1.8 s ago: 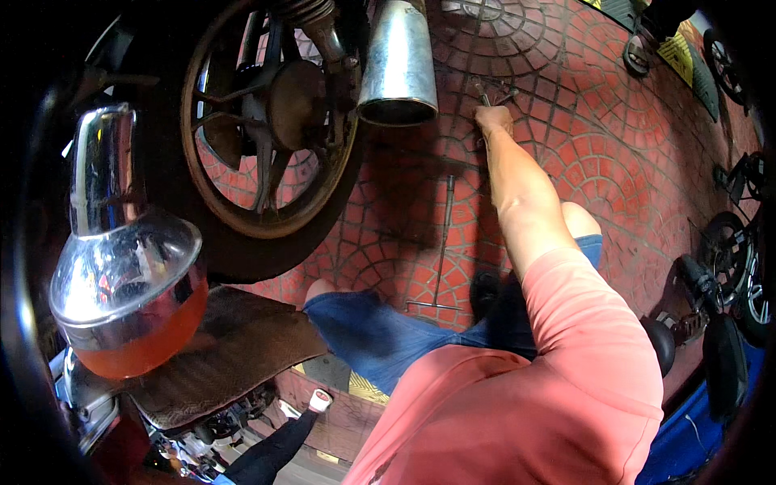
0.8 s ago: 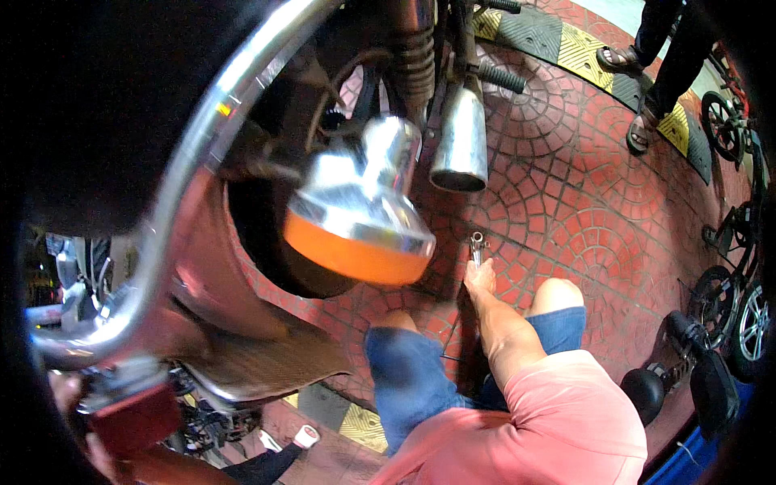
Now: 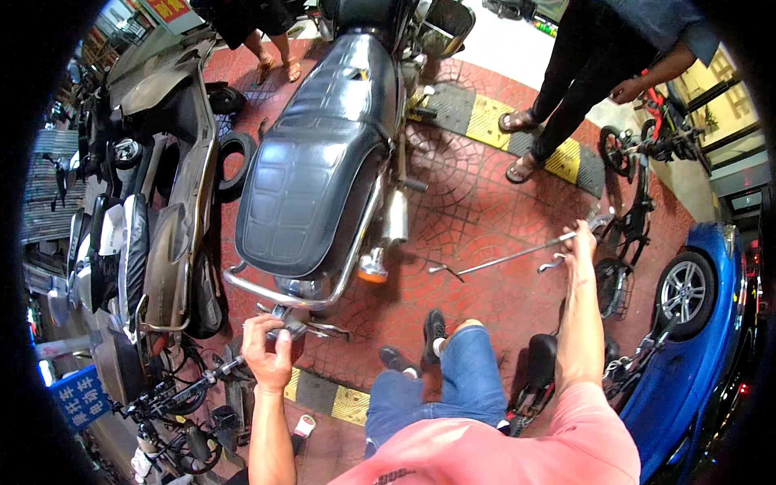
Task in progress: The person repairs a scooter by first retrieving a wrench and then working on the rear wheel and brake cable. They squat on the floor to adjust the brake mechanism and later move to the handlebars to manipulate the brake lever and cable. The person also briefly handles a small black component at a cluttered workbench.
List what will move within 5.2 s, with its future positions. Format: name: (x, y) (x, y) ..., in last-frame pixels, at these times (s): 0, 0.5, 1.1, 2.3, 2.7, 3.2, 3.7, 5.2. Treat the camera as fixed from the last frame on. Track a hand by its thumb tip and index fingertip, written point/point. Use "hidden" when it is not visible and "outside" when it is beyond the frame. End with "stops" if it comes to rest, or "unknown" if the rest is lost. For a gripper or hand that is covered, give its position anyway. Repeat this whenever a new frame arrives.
bunch of silver spanners: (580, 238) (534, 243) (609, 214) (579, 209) (565, 174) (544, 49) (543, 17) outside
long T-handle socket wrench: (512, 256) (518, 269) (594, 216) (571, 220) (548, 179) (533, 51) (535, 16) outside
left hand: (284, 332)/(278, 326) (258, 284)/(233, 280) (244, 296)/(264, 311) (274, 296)/(264, 322) (303, 314)/(322, 324) (410, 98)/(419, 106) (474, 43)/(481, 50) outside
right hand: (578, 218)/(570, 227) (529, 233)/(529, 237) (599, 220)/(600, 226) (571, 209)/(573, 218) (548, 165)/(549, 173) (528, 35)/(525, 40) (536, 9)/(534, 14) outside

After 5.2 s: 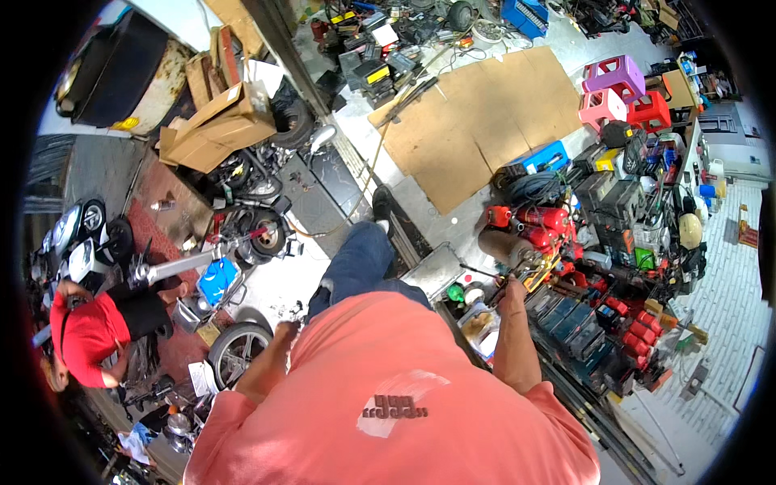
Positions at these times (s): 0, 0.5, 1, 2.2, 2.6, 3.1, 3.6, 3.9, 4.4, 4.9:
bunch of silver spanners: (514, 279) (608, 184) (560, 61) outside outside outside outside outside outside outside
long T-handle socket wrench: (485, 273) (579, 177) (550, 56) outside outside outside outside outside outside outside
left hand: (303, 320)/(298, 323) (354, 98)/(357, 105) (408, 157)/(414, 165) outside outside outside outside outside outside outside
right hand: (512, 275)/(508, 276) (608, 176)/(600, 177) (558, 52)/(555, 51) outside outside outside outside outside outside outside

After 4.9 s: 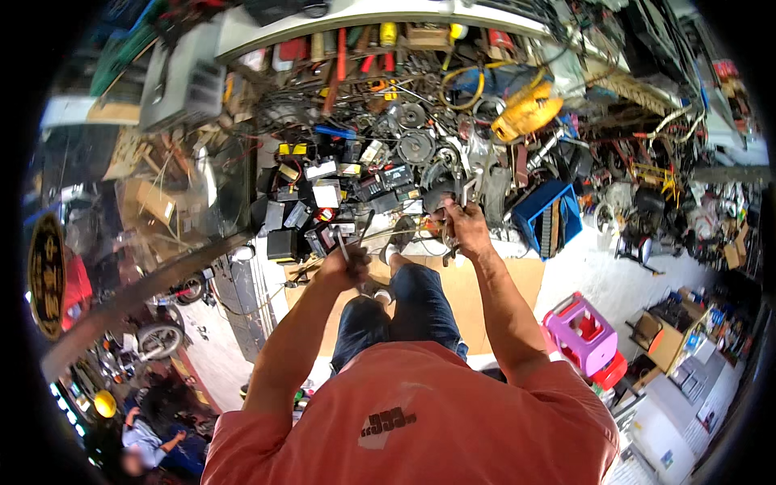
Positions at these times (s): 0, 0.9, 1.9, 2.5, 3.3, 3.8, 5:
bunch of silver spanners: (460, 218) hidden hidden (383, 143) (377, 142) hidden hidden
long T-handle socket wrench: (376, 235) (359, 403) (345, 365) (341, 354) (347, 328) (339, 316) (317, 382)
left hand: (357, 246)/(358, 253) (375, 401)/(378, 402) (343, 368)/(347, 364) (333, 393)/(340, 392) (337, 361)/(345, 362) (332, 349)/(348, 349) (327, 389)/(331, 387)
right hand: (446, 201)/(441, 206) (397, 179)/(395, 187) (405, 203)/(409, 204) (382, 142)/(379, 146) (371, 139)/(368, 138) (351, 64)/(356, 62) (400, 238)/(400, 239)

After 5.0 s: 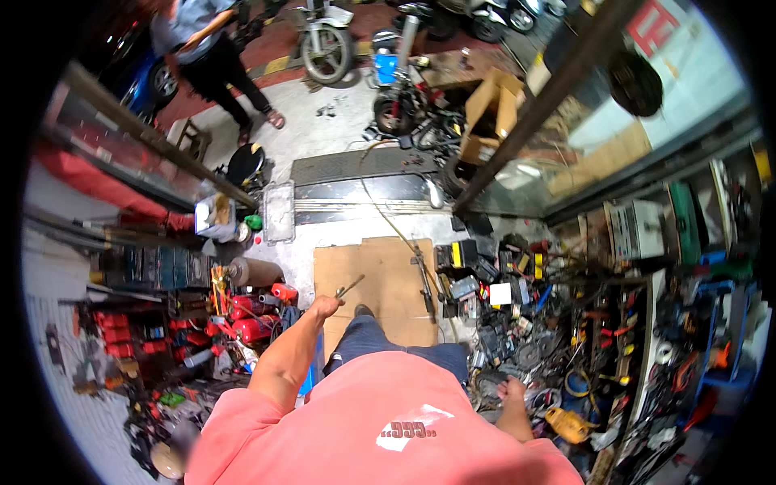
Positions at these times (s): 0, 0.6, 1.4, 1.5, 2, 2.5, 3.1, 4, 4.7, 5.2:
long T-handle socket wrench: (347, 290) (327, 255) (301, 206) (299, 207) (282, 233) (276, 171) (302, 31) (400, 10) (412, 4) outside
left hand: (343, 304)/(336, 303) (297, 259)/(295, 265) (302, 216)/(297, 225) (302, 217)/(300, 226) (283, 235)/(285, 240) (275, 165)/(276, 175) (297, 25)/(300, 36) (341, 11)/(339, 15) outside outside
right hand: (510, 377)/(506, 376) (458, 264)/(461, 269) (437, 342)/(431, 345) (460, 315)/(454, 317) (451, 166)/(450, 172) (424, 108)/(424, 113) (391, 71)/(388, 75) (399, 9)/(397, 13) (409, 2)/(406, 9) outside

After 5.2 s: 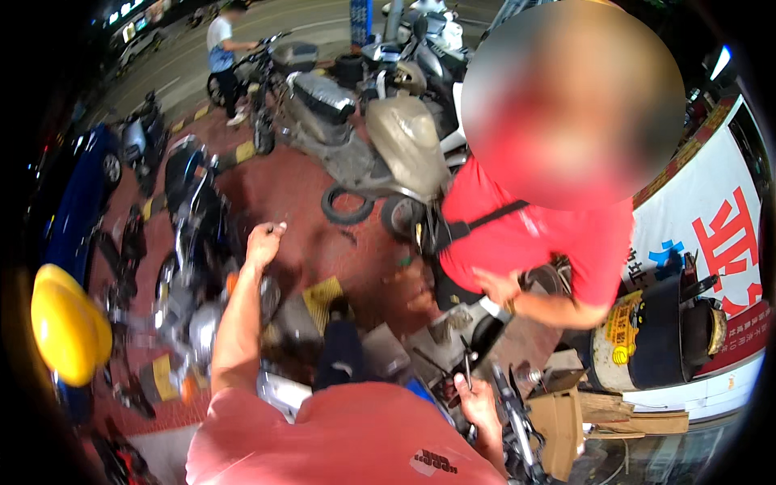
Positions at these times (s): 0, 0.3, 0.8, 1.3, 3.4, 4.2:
long T-handle socket wrench: (444, 370) (408, 295) (436, 230) (458, 220) (463, 205) (434, 245)
left hand: (283, 225)/(279, 233) (329, 180)/(325, 185) (368, 163)/(363, 157) (397, 77)/(379, 67) (420, 115)/(412, 113) (441, 222)/(444, 225)
right hand: (458, 377)/(452, 390) (414, 272)/(407, 285) (440, 198)/(432, 216) (451, 175)/(442, 185) (481, 189)/(483, 191) (461, 222)/(464, 230)

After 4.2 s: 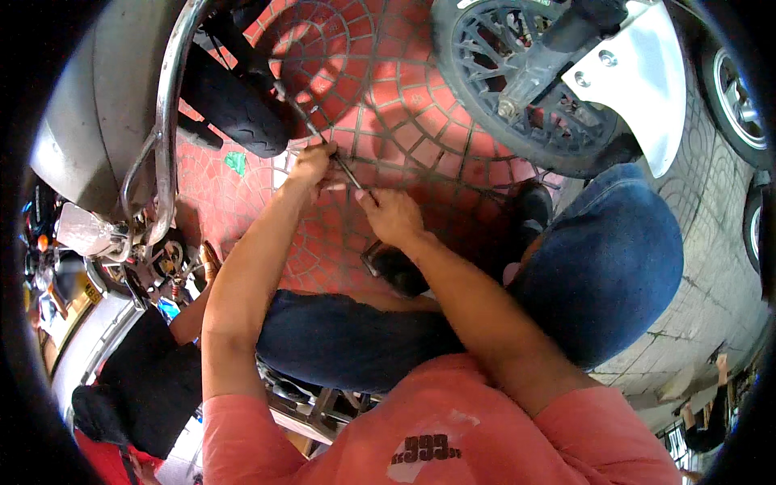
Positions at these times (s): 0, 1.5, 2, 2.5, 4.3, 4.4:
long T-handle socket wrench: (333, 158) (311, 120) (357, 153) (357, 153) (275, 197) (277, 202)
left hand: (329, 145)/(340, 153) (261, 105)/(211, 117) (262, 104)/(233, 97) (177, 163)/(162, 161) (265, 256)/(280, 250) (267, 258)/(281, 251)
right hand: (361, 194)/(373, 208) (307, 145)/(313, 132) (134, 187)/(168, 136) (133, 169)/(154, 132) (131, 185)/(143, 142) (133, 185)/(143, 144)

